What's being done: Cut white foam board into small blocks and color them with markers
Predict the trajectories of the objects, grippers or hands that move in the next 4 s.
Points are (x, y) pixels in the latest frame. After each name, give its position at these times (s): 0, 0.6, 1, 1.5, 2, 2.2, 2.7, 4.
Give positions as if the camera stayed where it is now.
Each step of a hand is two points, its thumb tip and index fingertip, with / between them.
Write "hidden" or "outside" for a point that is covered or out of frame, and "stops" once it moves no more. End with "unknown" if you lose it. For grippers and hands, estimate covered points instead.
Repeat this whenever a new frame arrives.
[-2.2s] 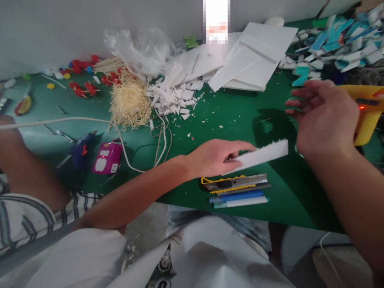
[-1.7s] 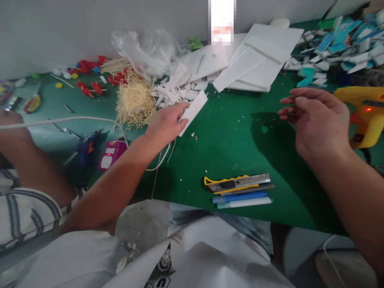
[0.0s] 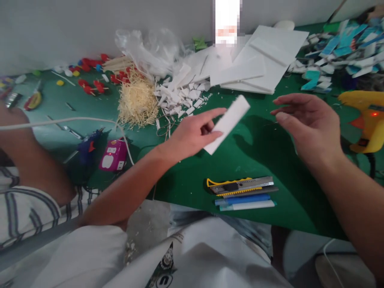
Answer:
long white foam board strip: (227, 124) (260, 124) (255, 122) (245, 124) (239, 135) (237, 137) (238, 136) (254, 134)
yellow utility knife: (240, 186) (240, 186) (240, 186) (240, 186) (240, 186) (240, 186) (241, 186) (238, 174)
left hand: (217, 133)/(223, 112) (226, 132)/(222, 136) (225, 134)/(219, 134) (215, 126)/(215, 123) (209, 123)/(213, 113) (223, 138)/(225, 129) (237, 194)/(226, 177) (229, 177)/(232, 172)
right hand: (270, 117)/(278, 103) (271, 113)/(283, 98) (273, 113)/(280, 99) (273, 117)/(272, 108) (261, 130)/(252, 128) (255, 136)/(243, 134) (245, 141)/(227, 136) (248, 138)/(245, 128)

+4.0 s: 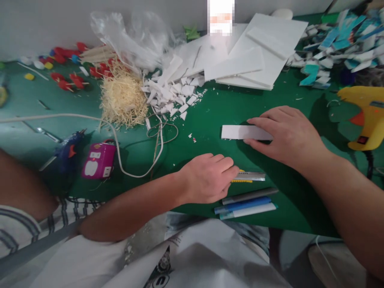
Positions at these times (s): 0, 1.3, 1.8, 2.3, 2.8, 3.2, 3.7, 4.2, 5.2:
long white foam board strip: (252, 133) (250, 151) (249, 150) stops
yellow utility knife: (237, 176) (211, 148) hidden hidden hidden (205, 109) (218, 117) (216, 111) (217, 143)
left hand: (228, 180)/(231, 174) (211, 146)/(224, 134) (216, 147)/(229, 131) (217, 147)/(230, 128) (216, 146)/(228, 130) (209, 121)/(209, 113) (226, 133)/(221, 117) (224, 120)/(215, 119) (211, 146)/(224, 131)
right hand: (246, 137)/(243, 126) (243, 151)/(233, 144) (241, 155)/(233, 144) (241, 155)/(232, 141) (243, 155)/(231, 143) (244, 153)/(229, 144) (244, 150)/(230, 140) stops

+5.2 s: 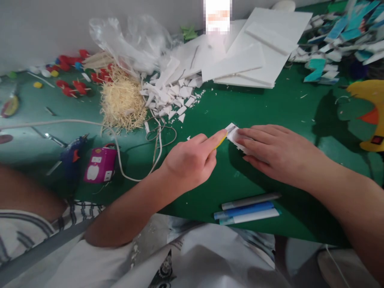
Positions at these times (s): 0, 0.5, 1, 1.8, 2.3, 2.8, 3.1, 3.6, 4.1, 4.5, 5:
yellow utility knife: (216, 146) (216, 146) (216, 149) hidden hidden hidden hidden (210, 159) (208, 161) stops
left hand: (209, 150)/(224, 133) (210, 150)/(223, 133) (211, 152)/(222, 133) (214, 155)/(225, 134) (214, 156)/(225, 134) (212, 159)/(223, 136) (211, 161)/(223, 138) (206, 164)/(219, 141) (198, 172)/(214, 146) (197, 174)/(212, 150) (196, 168)/(205, 150)
right hand: (244, 152)/(232, 142) (244, 153)/(232, 142) (244, 154)/(233, 142) (237, 145)/(228, 123) (234, 139)/(226, 127) (233, 139)/(226, 127) (233, 140)/(227, 126) (233, 140)/(227, 127) (233, 139)/(227, 127) (236, 139)/(228, 124) (241, 132)/(242, 123)

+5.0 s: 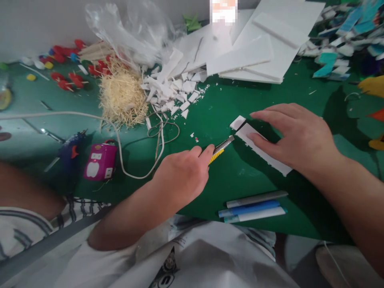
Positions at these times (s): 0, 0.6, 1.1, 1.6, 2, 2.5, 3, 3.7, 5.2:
yellow utility knife: (211, 158) (215, 149) (221, 146) (223, 153) (228, 157) (231, 157) hidden hidden (223, 165)
small white foam block: (238, 122) (235, 119) (233, 115) stops
left hand: (200, 165)/(208, 147) (208, 153)/(215, 136) (218, 151)/(227, 133) (219, 157)/(232, 139) (227, 161)/(241, 142) (228, 161)/(241, 141) (232, 160)/(240, 141) (227, 162)/(238, 140) (214, 172)/(233, 148)
right hand: (247, 129)/(247, 119) (253, 141)/(255, 133) (257, 129)/(253, 122) (252, 142)/(245, 125) (248, 142)/(243, 126) (247, 142)/(240, 127) (245, 143)/(237, 127) (243, 142)/(238, 131) (242, 141)/(239, 130)

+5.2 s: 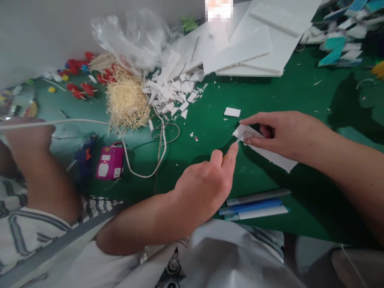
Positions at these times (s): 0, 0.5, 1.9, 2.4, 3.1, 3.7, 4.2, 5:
long white foam board strip: (265, 148) (265, 148) (263, 146) (260, 132) (265, 128) (264, 146) (263, 150) (263, 150)
yellow utility knife: (222, 163) (220, 163) (219, 163) (219, 158) (219, 158) (214, 171) stops
left hand: (214, 170)/(233, 146) (212, 170)/(228, 148) (214, 168)/(231, 146) (211, 165)/(225, 145) (232, 157)/(225, 142) (261, 130)/(242, 132) (257, 135)/(249, 135) (258, 137)/(241, 138)
right hand: (242, 138)/(240, 127) (241, 136)/(239, 128) (246, 144)/(243, 122) (251, 136)/(261, 140) (246, 130)/(257, 143) (243, 148)/(251, 147) (249, 152)/(250, 153) (245, 158)/(250, 156)

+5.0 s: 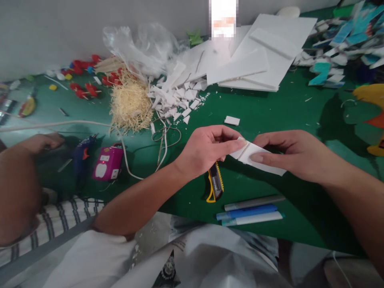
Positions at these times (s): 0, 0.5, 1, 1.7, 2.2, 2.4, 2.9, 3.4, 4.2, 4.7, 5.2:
long white foam board strip: (260, 158) (264, 161) (275, 169) (267, 152) (263, 148) (264, 149) (263, 152) (260, 153) stops
yellow utility knife: (214, 176) (214, 176) (214, 176) (214, 176) (212, 160) (212, 155) (233, 154) (229, 151) (227, 151) stops
small white foam block: (239, 149) (239, 151) (219, 125) (216, 121) stops
left hand: (256, 145)/(240, 145) (255, 148)/(241, 147) (227, 122)/(222, 124) (211, 125)/(207, 121) (210, 180)/(212, 162) (198, 175)/(214, 158) (210, 164)/(225, 150) (215, 160)/(224, 144) (217, 162)/(233, 143) stops
right hand: (244, 164)/(248, 162) (245, 165)/(258, 166) (248, 167)/(264, 169) (254, 137)/(251, 132) (253, 150)/(249, 135) (254, 150)/(249, 133) (252, 147)/(248, 125) (250, 146)/(244, 131) (250, 146)/(243, 132) stops

